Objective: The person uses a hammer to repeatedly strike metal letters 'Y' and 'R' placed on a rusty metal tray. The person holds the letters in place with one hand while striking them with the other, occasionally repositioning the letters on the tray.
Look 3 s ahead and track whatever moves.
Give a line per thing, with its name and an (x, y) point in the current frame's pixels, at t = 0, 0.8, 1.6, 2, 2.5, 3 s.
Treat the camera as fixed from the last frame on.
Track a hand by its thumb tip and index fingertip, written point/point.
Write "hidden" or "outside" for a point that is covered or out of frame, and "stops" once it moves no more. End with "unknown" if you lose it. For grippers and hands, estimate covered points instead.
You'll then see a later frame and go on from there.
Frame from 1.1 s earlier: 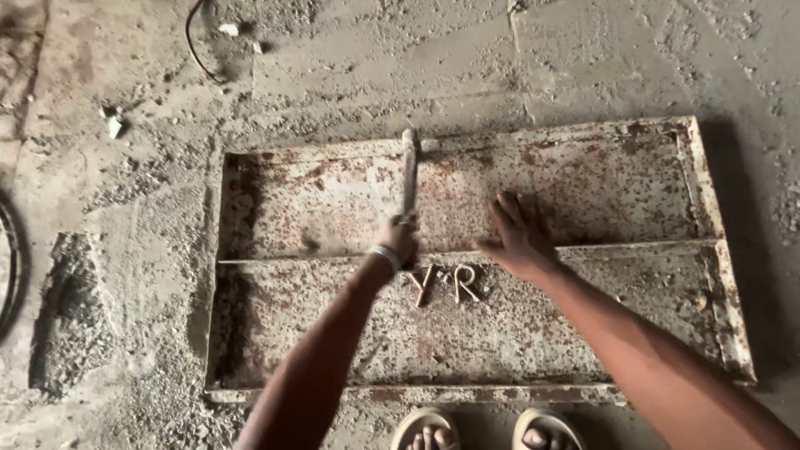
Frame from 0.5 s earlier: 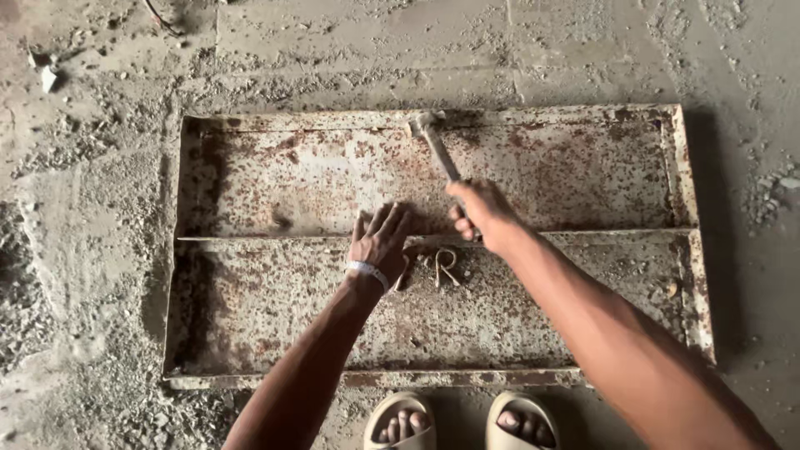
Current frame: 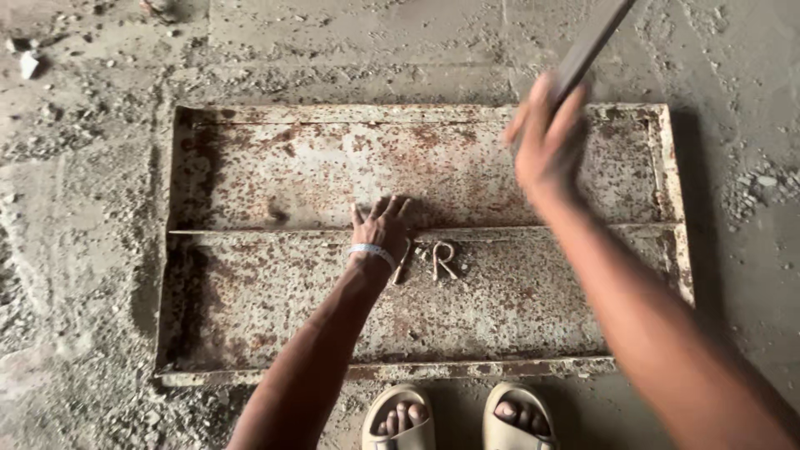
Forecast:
metal hammer: (585, 53) (494, 144) (541, 129) (734, 49) (610, 151) (588, 147)
left hand: (415, 231)/(408, 195) (421, 235)/(412, 199) (429, 236)/(415, 203) (429, 239)/(415, 200) (441, 249)/(410, 199) (442, 251)/(416, 200)
right hand: (548, 90)/(562, 62) (508, 174)/(526, 153) (542, 167)/(551, 168) (670, 93)/(666, 94) (592, 188)/(590, 203) (587, 167)/(590, 180)

